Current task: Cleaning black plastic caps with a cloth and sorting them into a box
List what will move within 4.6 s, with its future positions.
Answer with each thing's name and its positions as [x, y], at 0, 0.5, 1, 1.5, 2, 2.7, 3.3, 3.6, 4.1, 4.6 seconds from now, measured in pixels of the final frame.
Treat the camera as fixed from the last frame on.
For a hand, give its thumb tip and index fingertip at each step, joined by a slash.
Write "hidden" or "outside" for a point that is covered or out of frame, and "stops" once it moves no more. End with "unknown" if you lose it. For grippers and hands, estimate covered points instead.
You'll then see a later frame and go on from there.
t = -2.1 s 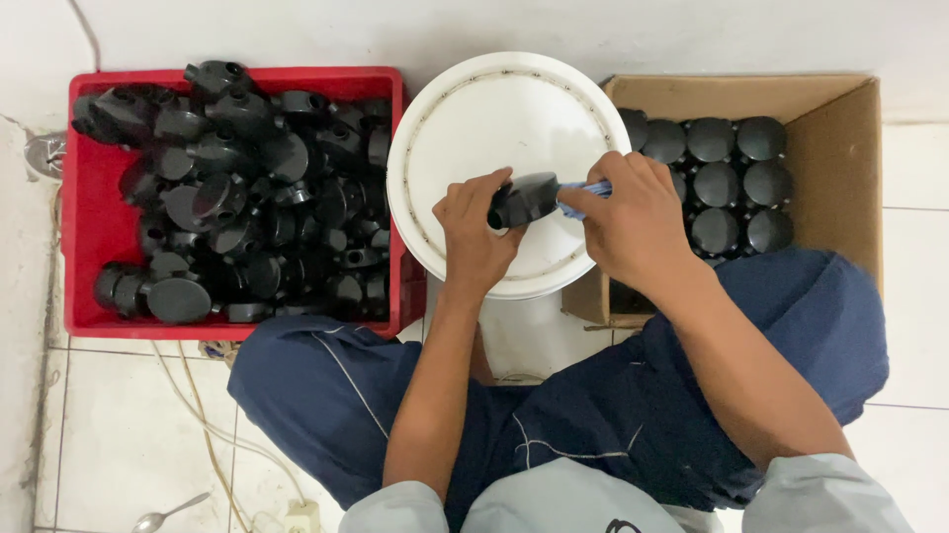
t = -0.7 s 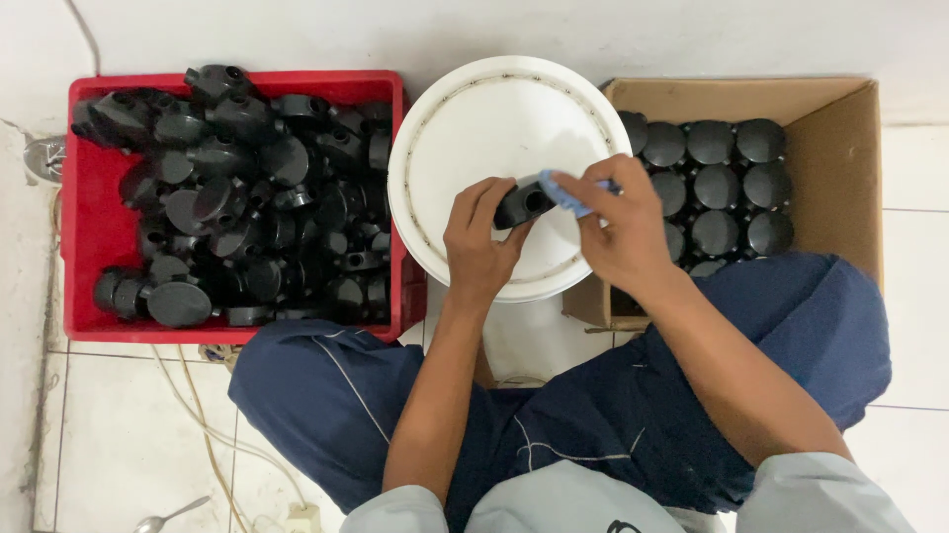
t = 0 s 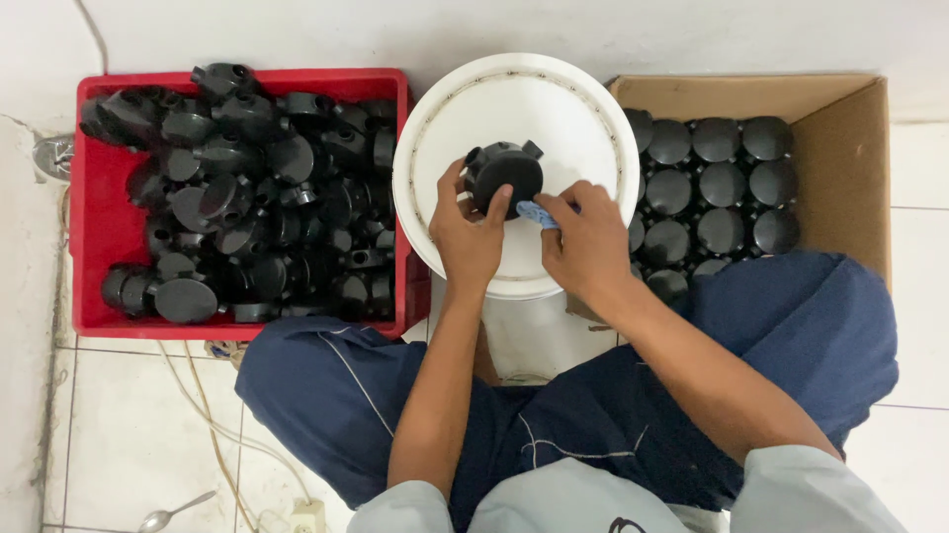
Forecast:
black plastic cap: [506, 178] [557, 156] [744, 173] [712, 186] [648, 181] [636, 177] [646, 178] [646, 178] hidden hidden
small blue cloth: [535, 213] [547, 230] stops
left hand: [507, 188]/[462, 163] [567, 214]/[556, 176] [691, 182]/[669, 133] [689, 208]/[660, 198] [656, 205]/[647, 195] [638, 202]/[607, 203] [670, 187]/[627, 187] [730, 195]/[679, 163] [368, 205]/[344, 177] [317, 216]/[304, 213]
right hand: [556, 226]/[540, 202] [542, 220]/[575, 140] [795, 158]/[786, 128] [710, 188]/[725, 180] [647, 193]/[660, 189] [636, 194]/[651, 190] [676, 187]/[691, 188] [722, 146]/[735, 136] [410, 195]/[410, 163] [346, 207]/[367, 181]

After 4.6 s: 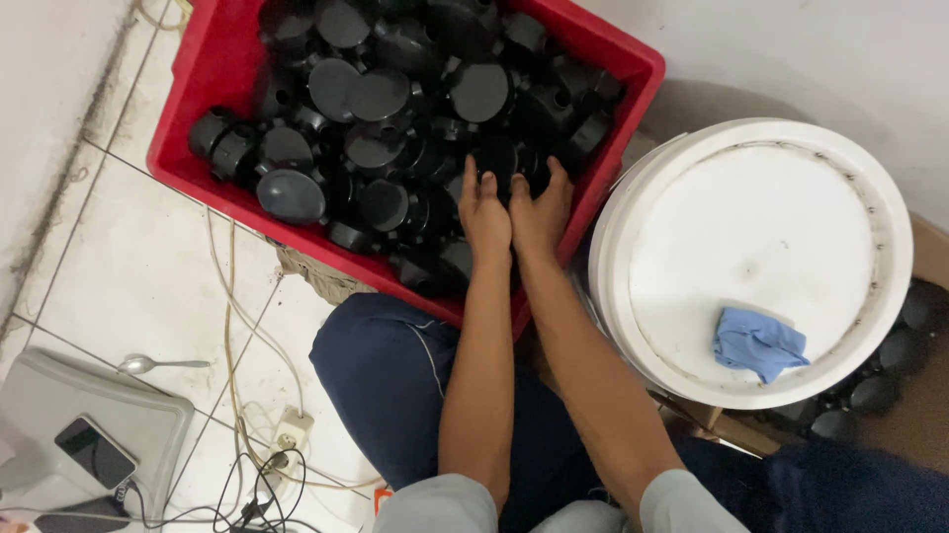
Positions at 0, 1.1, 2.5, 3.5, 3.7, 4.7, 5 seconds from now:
small blue cloth: [758, 343] [758, 343] [758, 343] [798, 340] [823, 347] [833, 317] [780, 327]
black plastic cap: [501, 160] [517, 159] [755, 275] [802, 299] [802, 292] [795, 322] [793, 315]
left hand: [486, 172]/[466, 155] [497, 174]/[516, 155] [739, 325]/[760, 235] [795, 338]/[812, 276] [816, 354]/[825, 311] [770, 364]/[797, 268] [762, 359]/[790, 260]
right hand: [520, 178]/[553, 158] [517, 181]/[535, 125] [791, 285]/[803, 294] [817, 365]/[820, 348] [851, 357]/[851, 331] [843, 342]/[859, 319] [784, 360]/[790, 330]

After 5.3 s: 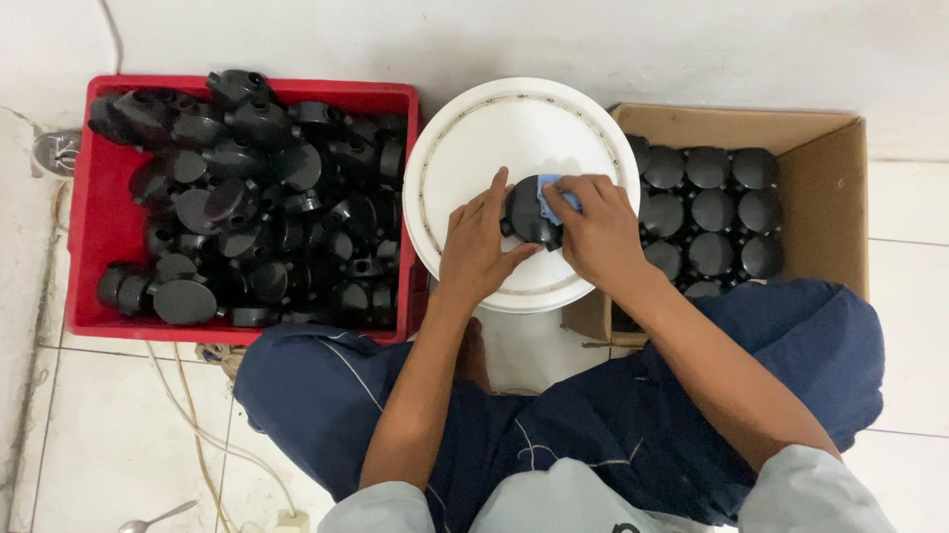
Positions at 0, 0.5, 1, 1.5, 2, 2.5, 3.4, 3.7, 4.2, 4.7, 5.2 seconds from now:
small blue cloth: [553, 197] [553, 193] [557, 193] [550, 199] [549, 197] [547, 195] [537, 218] [537, 183] [541, 192] [540, 201] [524, 217]
black plastic cap: [532, 209] [533, 209] [523, 203] [523, 202] [522, 201] [517, 197] [524, 201] [517, 205] [519, 205] [520, 204] [524, 197]
left hand: [538, 248]/[503, 168] [538, 249]/[501, 169] [529, 244]/[490, 167] [526, 247]/[501, 163] [525, 242]/[498, 162] [524, 238]/[492, 162] [524, 246]/[502, 175] [526, 249]/[502, 176] [523, 249]/[495, 169] [523, 249]/[493, 170] [510, 245]/[489, 169]
right hand: [569, 214]/[547, 193] [567, 213]/[544, 192] [574, 210]/[552, 192] [563, 214]/[542, 194] [563, 212]/[542, 192] [563, 208]/[539, 190] [548, 237]/[524, 223] [549, 201]/[529, 179] [553, 213]/[534, 185] [556, 227]/[536, 203] [526, 245]/[506, 232]

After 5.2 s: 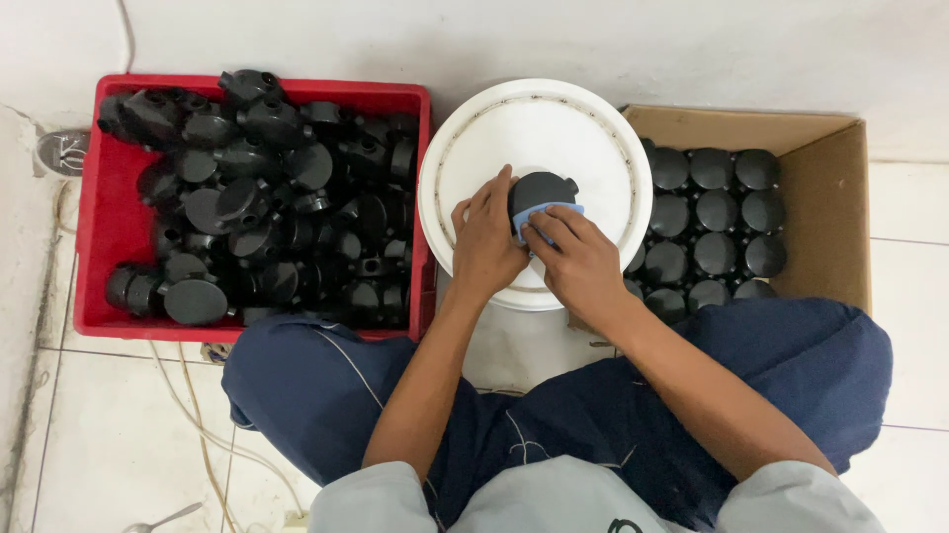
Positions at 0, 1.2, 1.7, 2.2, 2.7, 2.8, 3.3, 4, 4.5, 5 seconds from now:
small blue cloth: [541, 216] [544, 213] [546, 206] [534, 189] [553, 199] [560, 200] [557, 207] [559, 201] stops
black plastic cap: [540, 197] [538, 197] [537, 200] [527, 212] [541, 199] stops
left hand: [526, 244]/[506, 169] [528, 246]/[503, 167] [536, 247]/[506, 165] [537, 249]/[515, 174] [543, 246]/[519, 172] [548, 244]/[526, 172] [554, 243]/[515, 178] stops
right hand: [543, 243]/[523, 231] [546, 241]/[528, 224] [554, 230]/[538, 208] [553, 219]/[529, 199] [560, 231]/[540, 210] [570, 231]/[547, 211] [570, 234]/[550, 210] [572, 228]/[551, 206] [585, 225]/[553, 204] [583, 226]/[555, 208]

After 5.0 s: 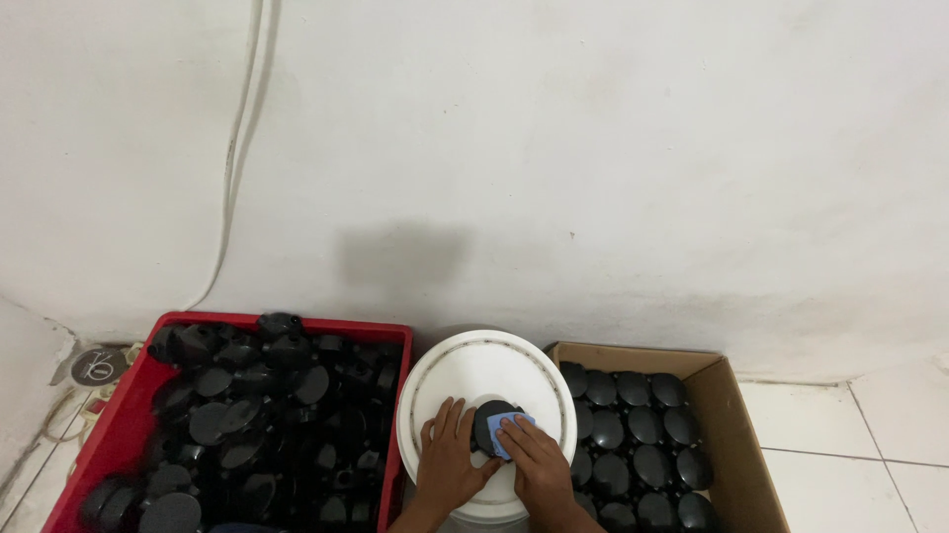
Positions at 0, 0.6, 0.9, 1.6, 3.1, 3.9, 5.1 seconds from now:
left hand: [504, 458]/[473, 411] [504, 459]/[473, 411] [504, 462]/[472, 410] [499, 466]/[474, 411] [488, 479]/[473, 416] [492, 475]/[474, 424] [494, 473]/[470, 423]
right hand: [520, 448]/[498, 433] [516, 453]/[501, 435] [523, 453]/[506, 436] [521, 454]/[501, 436] [495, 469]/[480, 450] [501, 450]/[487, 424] [507, 442]/[493, 413]

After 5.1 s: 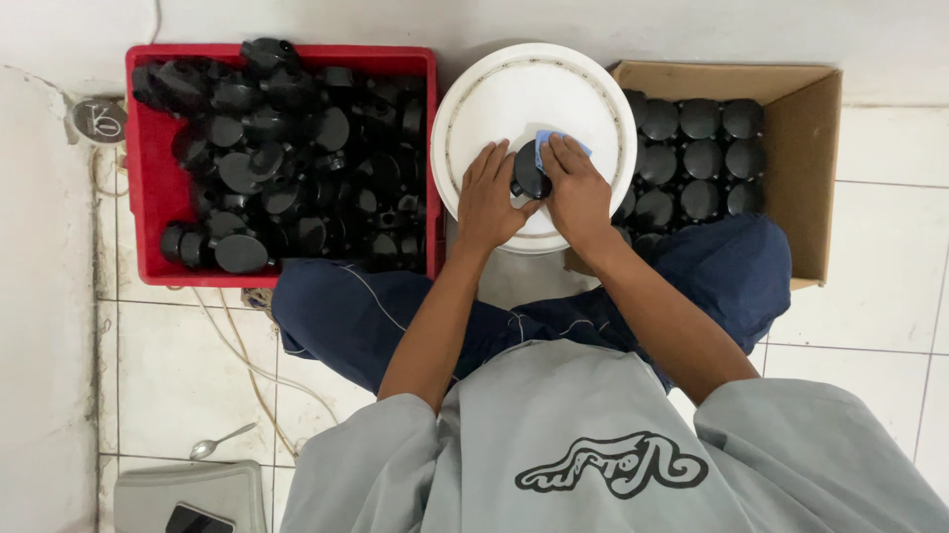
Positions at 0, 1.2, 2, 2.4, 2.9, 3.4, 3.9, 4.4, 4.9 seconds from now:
small blue cloth: [555, 145] [538, 139] [568, 165] [575, 179] [573, 204] [614, 174] [574, 174] [573, 176] [571, 158]
left hand: [541, 205]/[515, 155] [535, 204]/[516, 154] [543, 203]/[516, 157] [542, 205]/[517, 158] [538, 205]/[517, 156] [561, 212]/[533, 147] [531, 212]/[553, 158] [546, 208]/[549, 162] [547, 205]/[550, 167]
right hand: [557, 174]/[542, 143] [529, 168]/[516, 147] [574, 198]/[568, 162] [579, 195]/[573, 182] [589, 203]/[582, 193] [608, 170]/[612, 155] [574, 180]/[572, 178] [579, 171]/[577, 175] [574, 168]/[568, 166]

